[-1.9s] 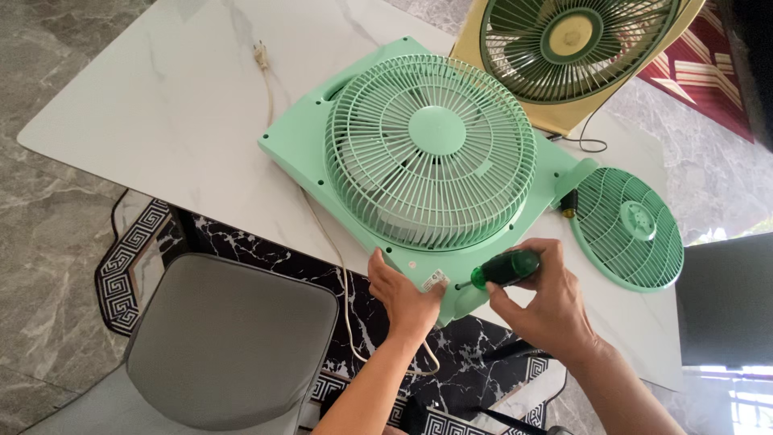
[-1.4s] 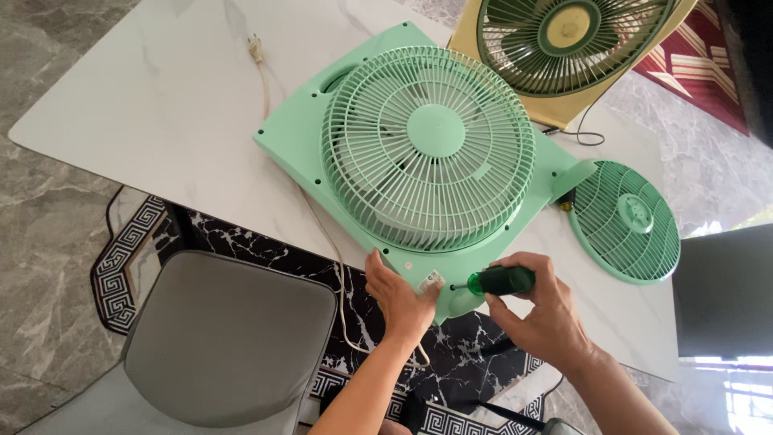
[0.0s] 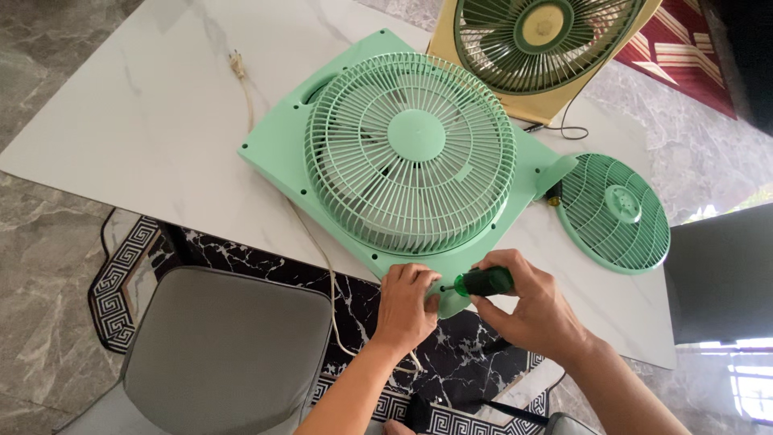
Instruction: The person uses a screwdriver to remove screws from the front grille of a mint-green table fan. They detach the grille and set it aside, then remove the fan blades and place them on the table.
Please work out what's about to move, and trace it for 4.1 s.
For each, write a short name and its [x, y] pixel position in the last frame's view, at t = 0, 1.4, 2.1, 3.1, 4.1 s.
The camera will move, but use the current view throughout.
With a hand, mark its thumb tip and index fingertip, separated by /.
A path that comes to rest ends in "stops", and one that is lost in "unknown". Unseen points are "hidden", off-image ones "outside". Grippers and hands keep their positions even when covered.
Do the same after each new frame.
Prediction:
green-handled screwdriver: [467, 284] [458, 282] [460, 277] [465, 279] [484, 268]
right hand: [476, 299]/[487, 261] [467, 300]/[474, 263] [468, 269]/[485, 253] [478, 278]/[472, 247] [495, 253]/[515, 236]

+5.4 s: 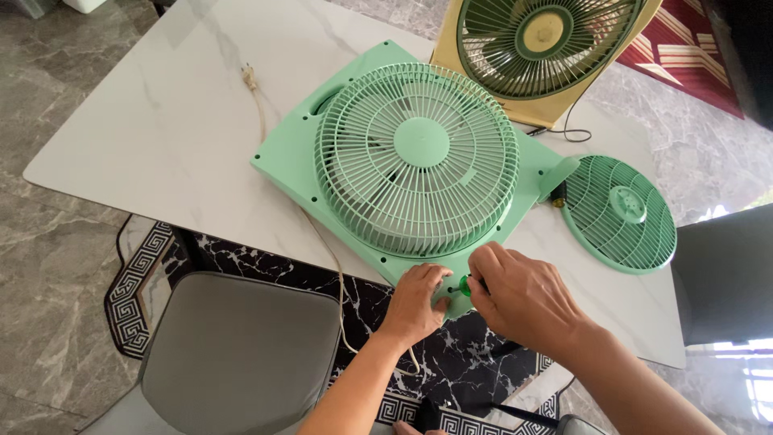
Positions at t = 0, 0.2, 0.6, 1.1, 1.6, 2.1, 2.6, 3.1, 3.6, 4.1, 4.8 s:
green-handled screwdriver: [466, 285] [463, 283] [476, 283] [471, 284] [473, 286] [493, 276] [509, 314] [495, 319] [513, 337] [516, 345] [595, 231]
mint-green fan housing with domed grille: [412, 173] [412, 173] [412, 173] [412, 173] [412, 173] [412, 173] [412, 173] [417, 181] [421, 186] stops
left hand: [447, 303]/[451, 274] [448, 302]/[450, 273] [448, 302]/[451, 274] [447, 303]/[450, 274] [445, 303]/[450, 281] [439, 300]/[395, 270] [429, 294]/[390, 280] [427, 291]/[396, 282] [427, 290]/[391, 282] [417, 277]/[378, 268] [386, 260]/[368, 260]
right hand: [471, 282]/[484, 273] [468, 280]/[478, 271] [483, 283]/[500, 274] [475, 284]/[492, 274] [477, 286]/[495, 275] [507, 257]/[528, 243] [484, 256]/[493, 269] [469, 261]/[491, 261] [457, 295]/[475, 269] [458, 288]/[483, 256] [546, 177]/[540, 180]

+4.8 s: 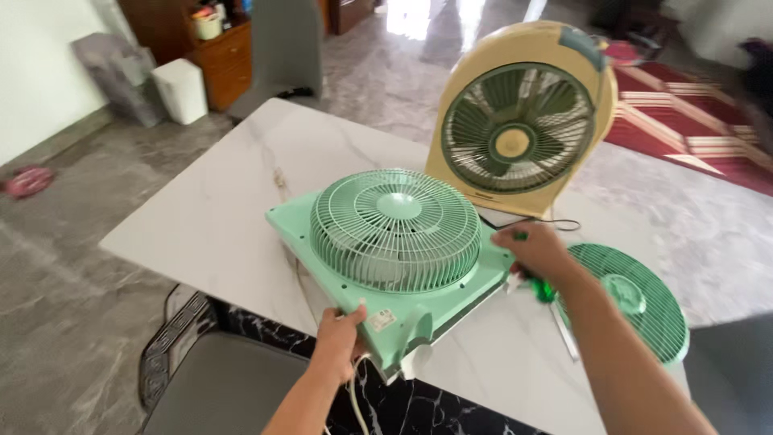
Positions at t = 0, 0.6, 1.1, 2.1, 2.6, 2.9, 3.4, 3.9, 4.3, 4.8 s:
green-handled screwdriver: [543, 290] [551, 232] [550, 234] [479, 220] [324, 243] [295, 254] [291, 251] [284, 228] [277, 207] [267, 179]
mint-green fan housing with domed grille: [394, 244] [411, 247] [414, 242] [320, 185] [209, 205] [199, 218] [213, 223] [237, 212] [241, 209] [221, 195]
left hand: [362, 307]/[352, 310] [353, 310]/[354, 313] [355, 292]/[346, 312] [221, 252]/[209, 265] [85, 254]/[71, 263] [87, 256]/[70, 263] [110, 252]/[97, 258] [151, 241]/[140, 246] [158, 234]/[147, 239] [166, 181]/[162, 171]
right hand: [492, 241]/[496, 245] [488, 227]/[499, 237] [490, 228]/[502, 232] [422, 191]/[430, 199] [307, 225]/[315, 233] [290, 240]/[298, 249] [288, 249]/[304, 257] [261, 231]/[276, 208] [254, 227]/[273, 208] [273, 182]/[286, 183]

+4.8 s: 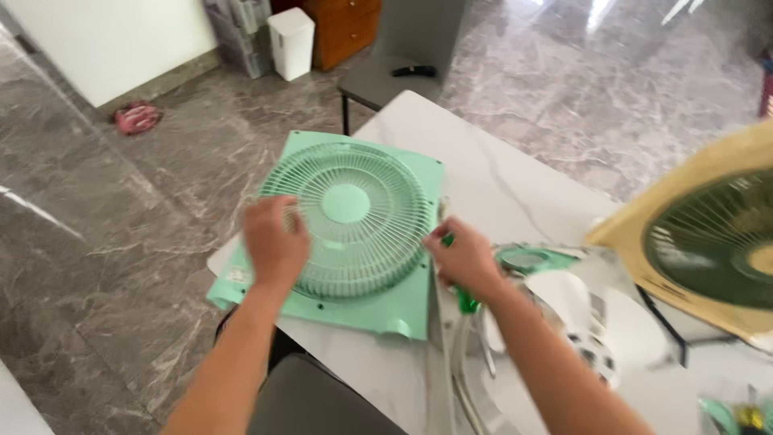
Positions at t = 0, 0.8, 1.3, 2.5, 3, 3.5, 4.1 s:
green-handled screwdriver: [467, 301] outside outside outside outside outside hidden
black Y-shaped socket wrench: [684, 343] [684, 343] [684, 343] [660, 335] [748, 350] outside [743, 313]
left hand: [295, 218]/[292, 204] outside/[743, 421] outside [765, 402]/[761, 393] [760, 385]/[755, 376] [762, 326]/[711, 288] [684, 297]/[673, 284]
right hand: [426, 242]/[436, 241] outside [661, 422]/[673, 407] [639, 345]/[640, 341] [721, 354]/[728, 365] outside [677, 322]/[687, 316]

